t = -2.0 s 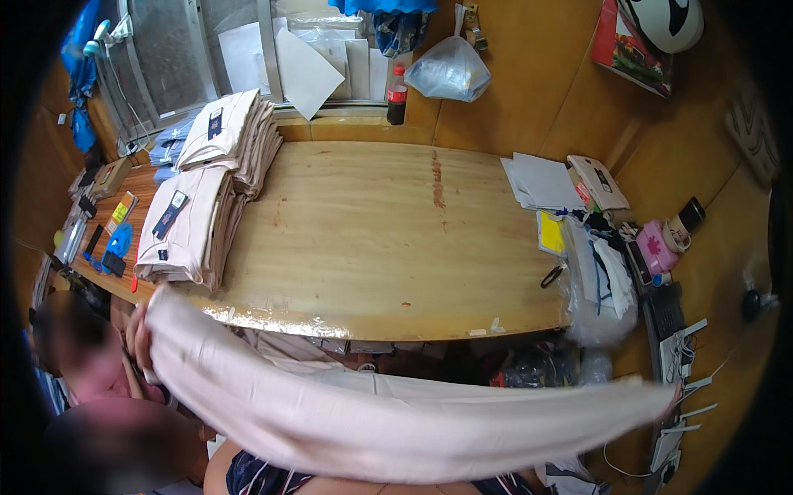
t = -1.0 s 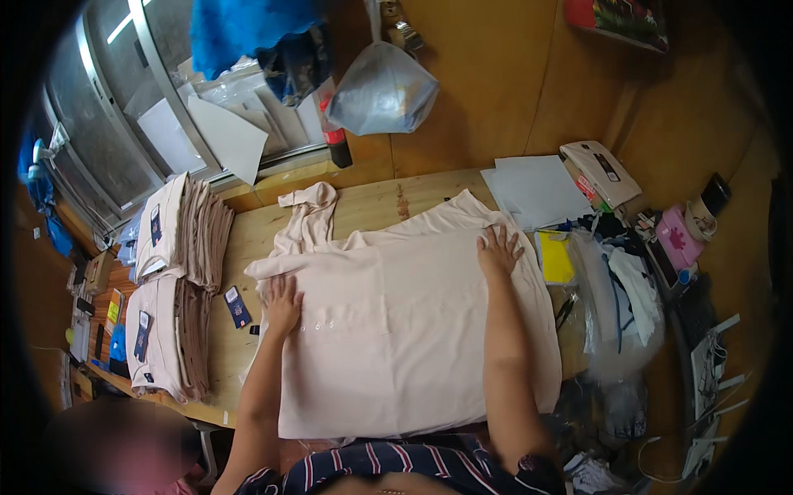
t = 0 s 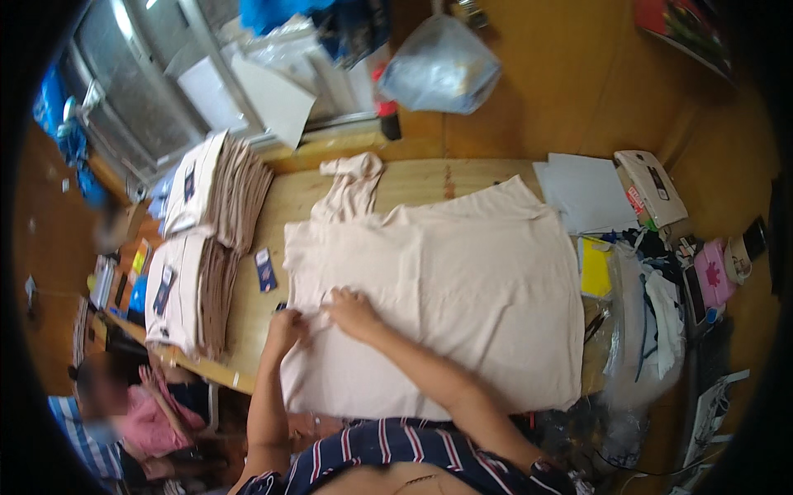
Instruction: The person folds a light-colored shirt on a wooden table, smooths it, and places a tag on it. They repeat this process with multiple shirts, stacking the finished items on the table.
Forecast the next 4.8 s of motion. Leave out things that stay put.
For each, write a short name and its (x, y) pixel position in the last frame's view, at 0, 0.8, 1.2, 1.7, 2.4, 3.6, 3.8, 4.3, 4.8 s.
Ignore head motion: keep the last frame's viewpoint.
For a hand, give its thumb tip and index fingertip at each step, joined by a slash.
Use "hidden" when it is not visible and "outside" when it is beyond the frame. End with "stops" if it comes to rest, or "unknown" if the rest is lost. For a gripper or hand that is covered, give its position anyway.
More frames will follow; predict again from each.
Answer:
pale pink button shirt: (428, 303) (434, 304) (423, 321) (381, 328) (382, 330) (359, 335) (364, 327) (384, 318) (409, 323)
left hand: (300, 323)/(301, 317) (319, 327)/(315, 317) (361, 335)/(365, 332) (326, 316)/(324, 307) (353, 328)/(351, 321) (281, 326)/(273, 326) (281, 320)/(271, 316) (283, 312)/(277, 307) (302, 279)/(289, 271)
right hand: (333, 314)/(326, 305) (313, 319)/(314, 312) (343, 304)/(337, 300) (348, 321)/(339, 315) (351, 323)/(340, 318) (327, 327)/(325, 319) (326, 323)/(325, 315) (336, 319)/(335, 307) (506, 320)/(519, 307)

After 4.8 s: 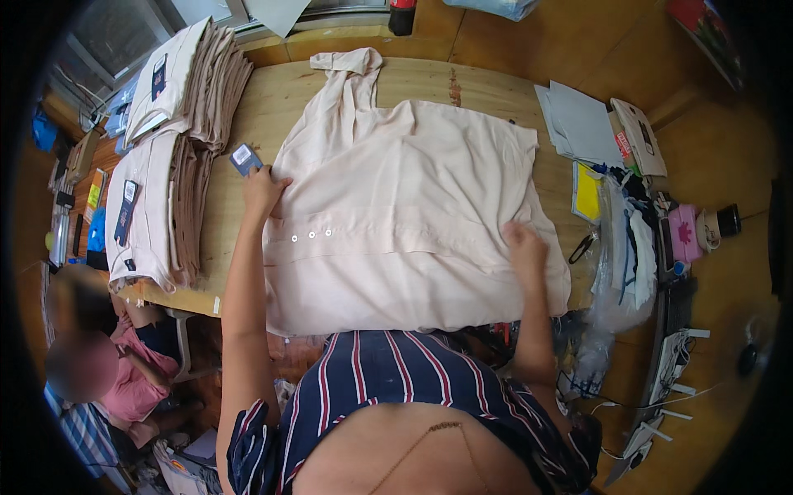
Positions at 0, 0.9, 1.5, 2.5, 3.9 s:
pale pink button shirt: (409, 223) (432, 77) (358, 99) (387, 226) (402, 211)
right hand: (506, 225)/(516, 215) (715, 71)/(711, 64) (721, 121)/(714, 104) (608, 280)/(601, 270) (524, 131)/(533, 123)

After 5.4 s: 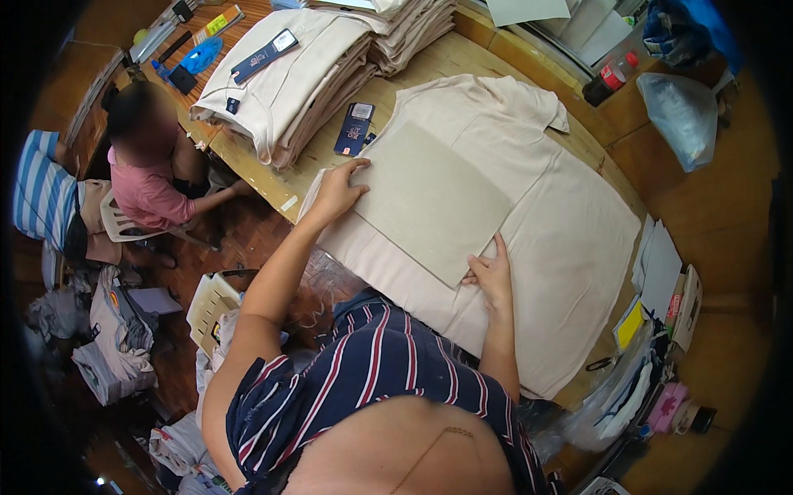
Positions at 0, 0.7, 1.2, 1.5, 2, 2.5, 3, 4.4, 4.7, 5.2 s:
pale pink button shirt: (508, 229) (508, 229) (497, 228) (514, 228) (495, 270) (477, 249) (482, 238) (473, 232) (493, 234) (489, 248)
grey cardboard sheet: (429, 202) (430, 192) (434, 202) (434, 202) (430, 230) (430, 213) stops
left hand: (368, 186)/(368, 158) (396, 200)/(395, 182) (458, 93)/(445, 78) (469, 58)/(465, 55) (345, 208)/(365, 177) (354, 212)/(370, 187) (360, 212)/(378, 169) (430, 171)/(432, 142) (423, 152)/(421, 122) (300, 247)/(292, 231)
right hand: (470, 256)/(495, 233) (560, 242)/(569, 230) (620, 222)/(623, 213) (654, 258)/(661, 250) (580, 376)/(585, 371) (551, 158)/(555, 162) (620, 143)/(618, 141) unknown

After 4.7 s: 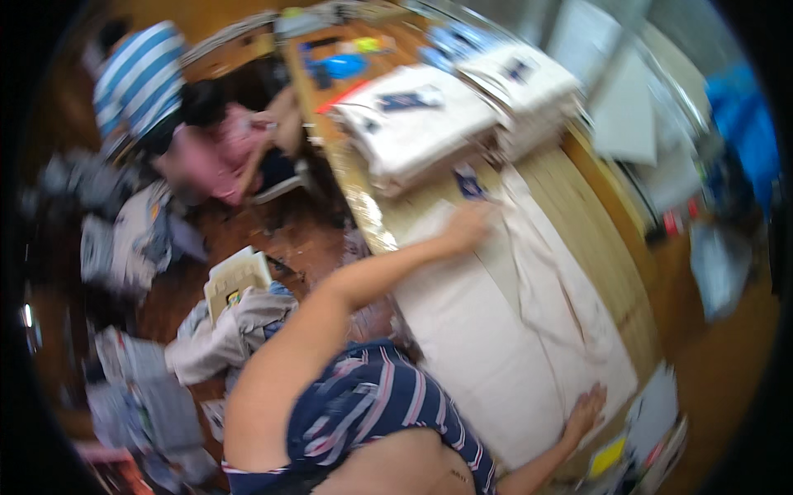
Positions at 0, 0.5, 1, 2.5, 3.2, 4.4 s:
pale pink button shirt: (520, 328) (505, 337) (506, 345) (490, 325) (492, 320) (496, 331)
left hand: (490, 236)/(498, 211) (349, 272)/(348, 256) (288, 316)/(320, 307) (412, 238)/(422, 227) (404, 234)/(420, 209) (475, 287)/(497, 264)
right hand: (584, 400)/(601, 389) (483, 472)/(507, 463) (516, 489)/(523, 485) (540, 233)/(540, 232) (611, 220)/(613, 211) (524, 443)/(537, 459)

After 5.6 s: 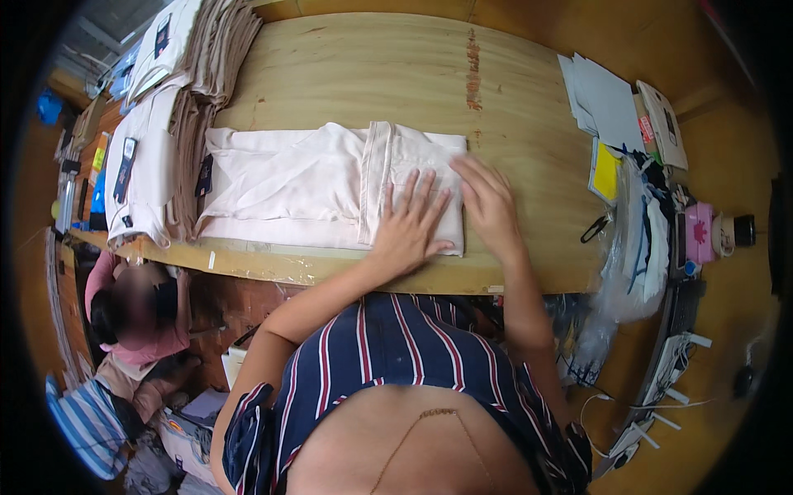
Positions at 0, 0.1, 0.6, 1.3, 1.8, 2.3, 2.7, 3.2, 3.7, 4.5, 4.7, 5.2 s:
pale pink button shirt: (335, 186) (335, 188) (318, 195) (379, 207) (387, 202) (384, 202) (379, 202) (375, 94) (382, 185) (382, 188) stops
navy hang tag: (204, 174) (204, 174) (204, 174) (204, 174) (204, 174) (204, 174) (204, 174) (434, 22) (405, 186) (433, 202) (407, 174) (368, 165)
left hand: (446, 239)/(441, 186) (452, 248)/(442, 195) (442, 239)/(446, 211) (307, 214)/(302, 206) (305, 194)/(307, 188) (314, 186)/(302, 187) (311, 182)/(295, 186) (291, 132)/(286, 119) (367, 240)/(370, 206) (404, 239)/(394, 205) (391, 198)/(369, 171) (349, 232)/(312, 216)
right hand: (453, 198)/(445, 169) (417, 178)/(408, 150) (485, 173)/(449, 160) (369, 126)/(369, 124) (391, 106)/(384, 106) (376, 118)/(384, 111) (374, 118)/(386, 103) (470, 114)/(459, 96) (452, 199)/(422, 189) (417, 194)/(379, 180) (421, 148)/(411, 144) (436, 205)/(424, 202)

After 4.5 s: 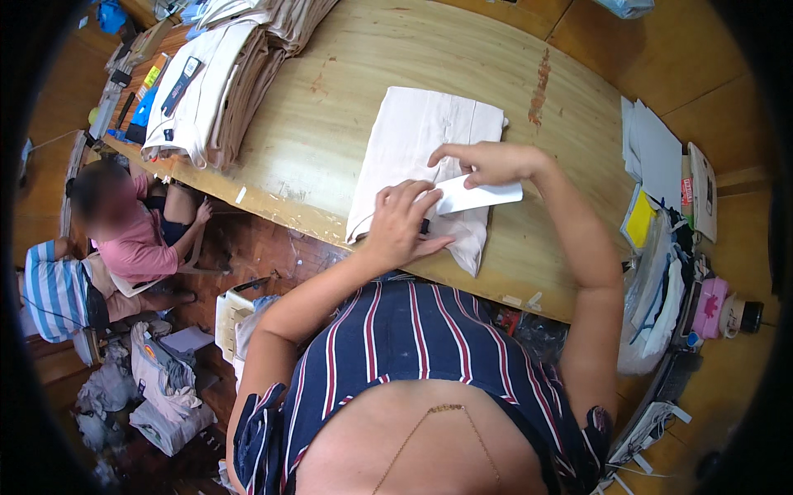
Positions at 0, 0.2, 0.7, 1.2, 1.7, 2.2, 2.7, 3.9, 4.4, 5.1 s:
pale pink button shirt: (428, 167) (428, 167) (432, 174) (211, 81) (207, 87) hidden hidden hidden hidden hidden
navy hang tag: (477, 193) (458, 161) (421, 144) (199, 51) (180, 68) hidden hidden hidden hidden hidden
pale pink button shirt: hidden hidden hidden hidden hidden (452, 476) (441, 457) outside outside (451, 143)
left hand: (438, 224)/(438, 187) (434, 182)/(420, 150) (384, 205)/(352, 181) (153, 140)/(153, 127) (184, 67)/(175, 45) (233, 38)/(239, 18) (550, 250)/(587, 240) (535, 469)/(585, 466) (413, 406)/(486, 319) (359, 111)/(362, 84)
right hand: (461, 184)/(428, 162) (475, 142)/(465, 137) (474, 202)/(462, 198) (242, 114)/(246, 90) (211, 109)/(225, 86) (504, 355)/(514, 354) (389, 460)/(385, 454) (481, 478)/(520, 453) (583, 473)/(593, 469) (583, 192)/(611, 179)

